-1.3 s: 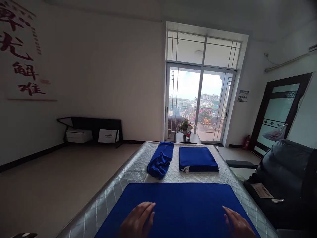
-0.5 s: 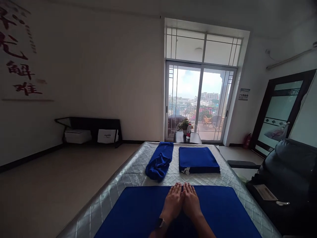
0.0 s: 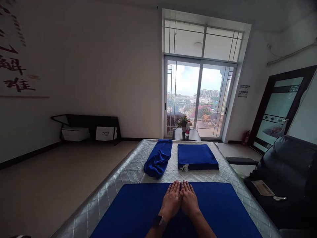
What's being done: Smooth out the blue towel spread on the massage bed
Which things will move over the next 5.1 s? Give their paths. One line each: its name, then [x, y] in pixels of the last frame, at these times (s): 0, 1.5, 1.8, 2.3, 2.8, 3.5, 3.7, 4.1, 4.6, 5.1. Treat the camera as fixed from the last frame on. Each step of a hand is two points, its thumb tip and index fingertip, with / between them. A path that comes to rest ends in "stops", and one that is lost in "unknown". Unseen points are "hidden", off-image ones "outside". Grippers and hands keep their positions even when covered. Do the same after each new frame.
left hand: [181, 193]/[181, 183] [182, 192]/[180, 183] [181, 192]/[178, 183] [178, 192]/[179, 183] [178, 192]/[178, 183] [180, 192]/[178, 183] [180, 192]/[178, 183] [178, 191]/[177, 182] [176, 191]/[174, 182] [173, 191]/[173, 182]

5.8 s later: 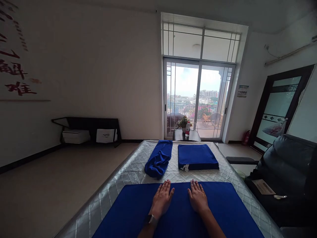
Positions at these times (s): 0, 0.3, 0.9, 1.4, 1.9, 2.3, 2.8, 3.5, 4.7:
left hand: [171, 191]/[172, 182] [171, 192]/[172, 182] [170, 192]/[170, 182] [169, 192]/[169, 182] [166, 192]/[168, 181] [166, 191]/[167, 182] [166, 192]/[167, 182] [165, 191]/[165, 182] [161, 191]/[161, 182]

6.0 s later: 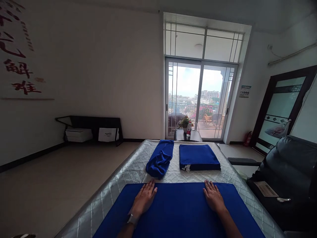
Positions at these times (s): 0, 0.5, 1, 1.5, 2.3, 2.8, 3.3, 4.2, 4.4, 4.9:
left hand: [155, 190]/[156, 182] [151, 190]/[151, 181] [148, 191]/[150, 182] [149, 190]/[149, 182] [145, 190]/[146, 181] [138, 190]/[140, 182] unknown
right hand: [204, 190]/[205, 181] [206, 190]/[207, 182] [206, 190]/[207, 181] [207, 190]/[209, 181] [210, 190]/[211, 181] [212, 190]/[212, 182] [212, 190]/[212, 181] [221, 191]/[220, 182] [223, 191]/[222, 183] [225, 191]/[223, 184]

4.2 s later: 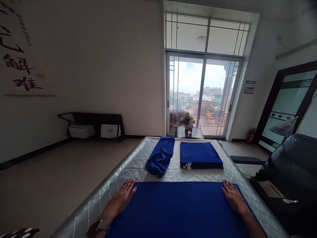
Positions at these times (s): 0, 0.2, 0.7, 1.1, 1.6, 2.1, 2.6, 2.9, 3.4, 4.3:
left hand: [134, 190]/[136, 180] [132, 190]/[133, 180] [131, 190]/[132, 181] [130, 189]/[130, 180] [130, 189]/[131, 180] [140, 190]/[142, 182] [178, 208]/[181, 199] [180, 207]/[183, 194] [181, 209]/[183, 194] [180, 210]/[181, 196]
right hand: [223, 191]/[222, 182] [226, 191]/[225, 183] [228, 191]/[226, 184] [229, 192]/[229, 183] [229, 192]/[229, 183] [223, 188]/[222, 181] [186, 205]/[182, 200] [182, 207]/[182, 193] [183, 208]/[184, 194] [185, 209]/[188, 195]

